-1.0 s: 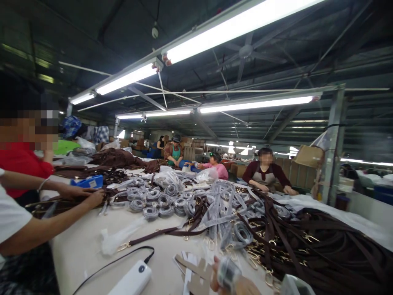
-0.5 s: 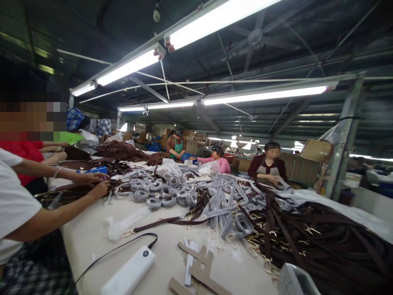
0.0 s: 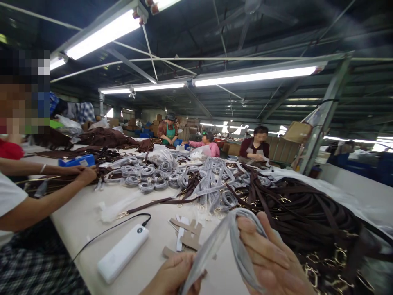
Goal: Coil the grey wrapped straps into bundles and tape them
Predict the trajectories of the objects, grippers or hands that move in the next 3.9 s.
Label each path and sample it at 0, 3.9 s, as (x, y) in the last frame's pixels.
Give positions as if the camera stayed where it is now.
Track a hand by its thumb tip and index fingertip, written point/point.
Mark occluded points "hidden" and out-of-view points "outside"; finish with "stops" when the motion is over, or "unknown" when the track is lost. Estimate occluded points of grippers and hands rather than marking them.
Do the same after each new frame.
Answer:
grey plastic-wrapped strap with gold clasp: (228, 238) (218, 266)
left hand: (194, 249)/(205, 273) (203, 255)/(210, 262)

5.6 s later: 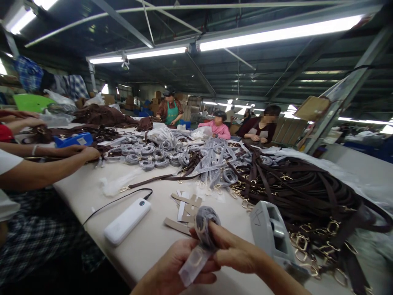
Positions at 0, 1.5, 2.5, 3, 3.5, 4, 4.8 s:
grey plastic-wrapped strap with gold clasp: (205, 231) (192, 217) (187, 218) (184, 211) (187, 206) (183, 208) (176, 205)
left hand: (210, 253)/(211, 253) (196, 235)/(193, 229) (192, 233)/(194, 223) (184, 211)/(190, 214) (188, 211)/(192, 209) (186, 215)/(187, 212) (171, 207)/(174, 205)

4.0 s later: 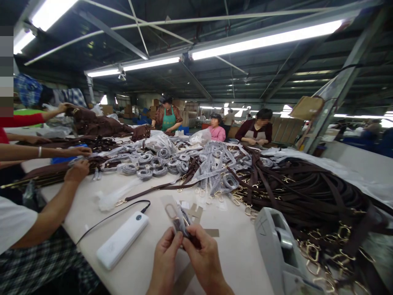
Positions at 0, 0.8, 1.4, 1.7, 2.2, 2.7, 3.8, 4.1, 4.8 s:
grey plastic-wrapped strap with gold clasp: (181, 223) (174, 220) (167, 219) (175, 215) (192, 214) (191, 215) (191, 221) stops
tan and white paper strip: hidden (193, 232) (193, 233) (202, 224) (200, 224) (197, 224) (198, 228) (205, 227) (199, 228)
left hand: (184, 232)/(186, 227) (168, 223)/(172, 220) (159, 214)/(162, 221) (170, 210)/(173, 215) (187, 208)/(192, 214) (182, 207)/(186, 217) (183, 212)/(190, 215) (183, 213)/(190, 213) (183, 216)/(191, 218)
right hand: (183, 239)/(182, 239) (201, 221)/(198, 218) (204, 237)/(200, 238) (207, 225)/(208, 233) (203, 221)/(207, 230) (201, 221)/(207, 232) (205, 226)/(209, 235) (211, 226)/(215, 237) (203, 226)/(206, 236)

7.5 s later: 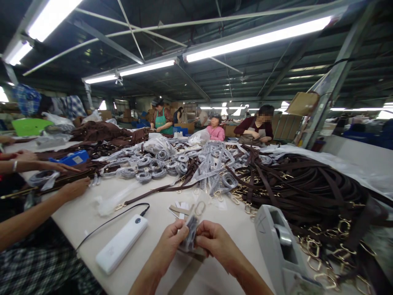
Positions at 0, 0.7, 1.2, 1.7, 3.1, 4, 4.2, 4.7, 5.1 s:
grey plastic-wrapped strap with gold clasp: (192, 229) (183, 225) (192, 234) (194, 234) (195, 229) (199, 231) (203, 233) stops
tan and white paper strip: hidden hidden hidden hidden hidden (204, 251) (204, 252) (206, 253) (212, 253)
left hand: (191, 224)/(196, 232) (187, 225)/(182, 230) (196, 247)/(199, 235) (196, 254)/(203, 242) (200, 248)/(203, 246) (199, 246)/(197, 233) (201, 248)/(200, 235) (200, 249)/(202, 234) (204, 249)/(201, 219)
right hand: (199, 241)/(198, 238) (199, 257)/(191, 236) (199, 246)/(195, 249) (203, 244)/(199, 247) (219, 232)/(210, 258) (203, 253)/(201, 251) (201, 247)/(201, 247) (199, 243)/(200, 246) (203, 238)/(205, 236)

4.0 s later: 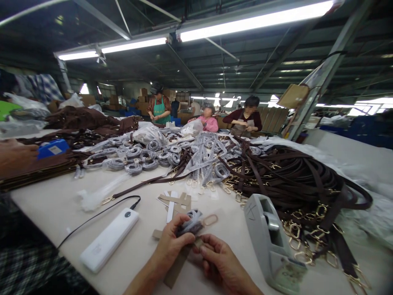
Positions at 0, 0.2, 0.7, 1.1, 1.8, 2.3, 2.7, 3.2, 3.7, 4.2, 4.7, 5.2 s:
grey plastic-wrapped strap with gold clasp: (193, 224) (197, 226) (196, 226) (197, 224) (191, 213) (201, 222) (202, 233) (205, 230) (203, 236) (199, 222) (207, 237) (191, 212)
tan and white paper strip: (198, 243) (198, 244) (200, 244) (206, 244) (202, 229) (206, 231) (208, 234) (206, 230) (206, 239) (200, 226) (205, 230) (189, 209)
left hand: (193, 238)/(191, 225) (195, 240)/(194, 227) (194, 241)/(196, 225) (198, 240)/(194, 211) (196, 221)/(193, 213) unknown
right hand: (197, 246)/(195, 242) (196, 240)/(194, 239) (194, 236)/(193, 238) (197, 230)/(199, 227) (205, 232)/(207, 227) (211, 225)/(206, 229) (209, 226)/(212, 232) (206, 219)/(205, 222) (208, 226)/(199, 224) (202, 229)/(204, 239) (216, 247)/(203, 239) (256, 225)/(247, 219)

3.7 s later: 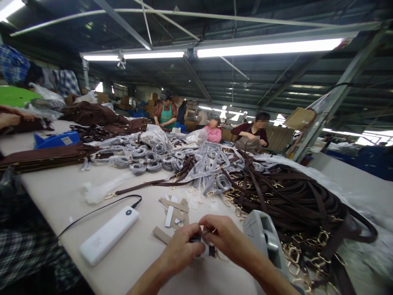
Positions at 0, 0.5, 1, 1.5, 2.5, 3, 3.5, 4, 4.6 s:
grey plastic-wrapped strap with gold clasp: (201, 243) (199, 228) (206, 243) (192, 217) (197, 218) (199, 218) (202, 222) (202, 223) (207, 220)
tan and white paper strip: (204, 246) (199, 232) (205, 236) (191, 214) (197, 217) (199, 219) (200, 224) stops
piece of clear tape: hidden hidden hidden hidden (296, 285) outside (204, 227) (202, 224) (204, 223)
left hand: (201, 248)/(201, 244) (203, 235)/(201, 242) (207, 241)/(205, 242) (197, 215)/(195, 219) unknown
right hand: (207, 234)/(198, 230) (202, 234)/(203, 246) (214, 255)/(202, 244) (255, 238)/(247, 231) (296, 283)/outside outside (205, 232)/(209, 248) (202, 231)/(208, 247) (203, 228)/(206, 230)

